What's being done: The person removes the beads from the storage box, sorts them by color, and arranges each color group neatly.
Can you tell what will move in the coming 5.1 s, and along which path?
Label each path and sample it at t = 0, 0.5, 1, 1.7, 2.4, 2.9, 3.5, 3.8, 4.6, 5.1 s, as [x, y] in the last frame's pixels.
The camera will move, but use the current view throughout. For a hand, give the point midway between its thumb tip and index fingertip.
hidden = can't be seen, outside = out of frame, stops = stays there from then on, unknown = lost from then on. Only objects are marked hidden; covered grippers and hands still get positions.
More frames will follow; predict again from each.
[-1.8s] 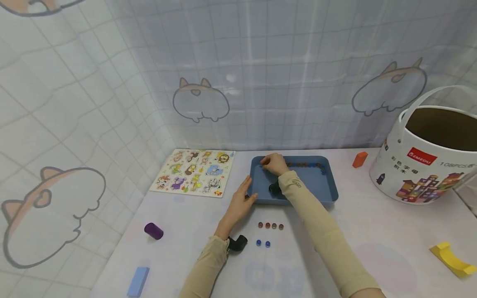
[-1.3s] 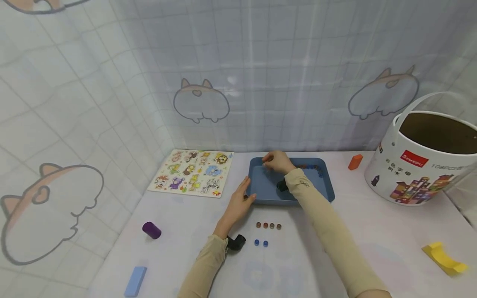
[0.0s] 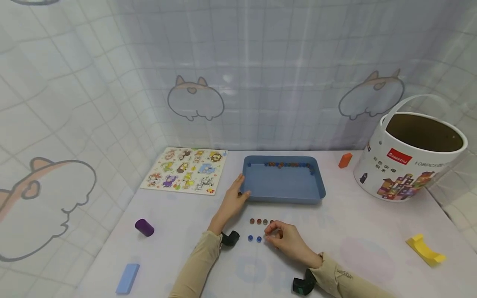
blue glass bead: [250, 165] [250, 165] [250, 165] [250, 165] [249, 164] [249, 163] [257, 154] [266, 177] [273, 236] [273, 239]
right hand: [259, 239] [257, 240] [262, 181] [251, 157] [242, 165] [242, 162] [251, 155] [260, 178] [266, 241] [266, 242]

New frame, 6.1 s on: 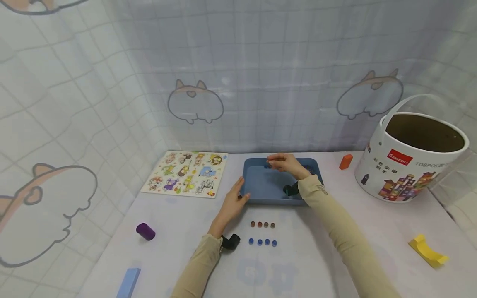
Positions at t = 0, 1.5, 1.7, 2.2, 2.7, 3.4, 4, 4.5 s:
blue glass bead: hidden [263, 166] [264, 160] [272, 164] [282, 209] [281, 240] stops
left hand: [240, 188] [241, 187] [240, 187] [240, 187] [240, 186] [240, 185] [239, 185] [241, 178]
right hand: [263, 160] [256, 167] [257, 160] [265, 165] [276, 211] [272, 244] [273, 237] [305, 190]

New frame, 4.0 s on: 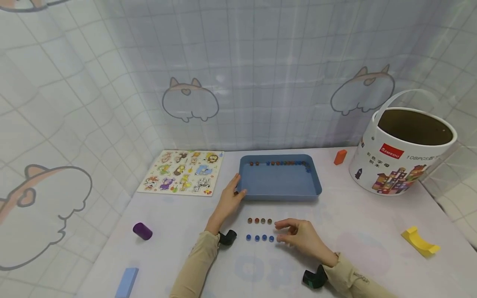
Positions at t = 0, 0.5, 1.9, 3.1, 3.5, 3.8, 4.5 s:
blue glass bead: hidden hidden [305, 172] [288, 218] [288, 237] stops
left hand: [236, 183] [237, 175] [299, 172] [283, 219] [282, 239] [283, 240] [298, 171]
right hand: [269, 233] [300, 186] [310, 183] [309, 182] unknown

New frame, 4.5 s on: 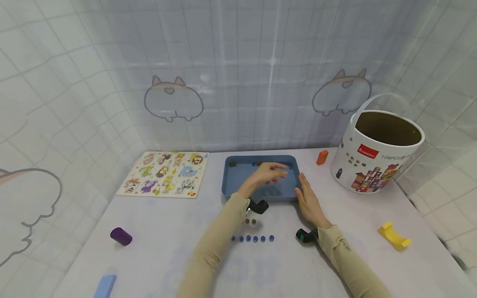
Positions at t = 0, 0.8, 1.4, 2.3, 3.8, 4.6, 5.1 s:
brown glass bead: hidden [289, 168] [293, 170] [262, 217] [261, 224] stops
left hand: [281, 171] [282, 166] [289, 167] [257, 217] [279, 165] [287, 169] [288, 169]

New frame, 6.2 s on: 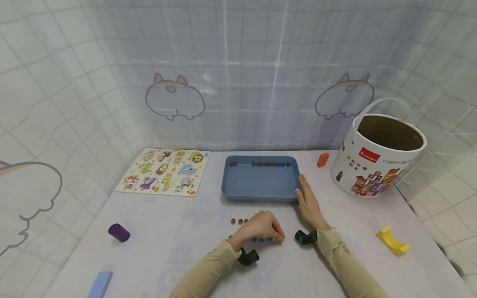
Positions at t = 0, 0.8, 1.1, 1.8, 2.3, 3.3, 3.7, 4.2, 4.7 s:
reddish-brown glass bead: [288, 165] [288, 165] [288, 165] [288, 165] [291, 170] [281, 190] [272, 217] [269, 222] [269, 223]
left hand: [277, 242] [285, 223] [285, 181] [278, 166] [284, 166] [275, 192] [267, 219] [264, 225] [270, 210]

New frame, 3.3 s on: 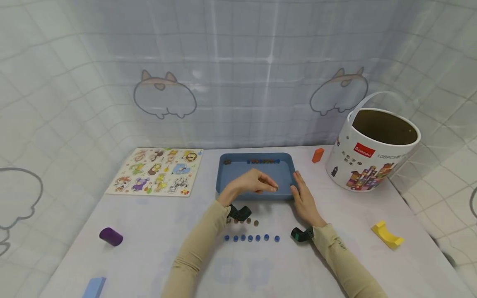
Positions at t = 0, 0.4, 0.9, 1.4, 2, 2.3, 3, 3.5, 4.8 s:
reddish-brown glass bead: [277, 189] [269, 216] [265, 221] stops
blue glass bead: hidden hidden hidden hidden [278, 161] [281, 163] [286, 168] [289, 172] [286, 240]
left hand: [271, 191] [263, 218] [261, 224] [266, 209] [269, 160] [271, 160] [280, 169] [283, 173] [281, 243]

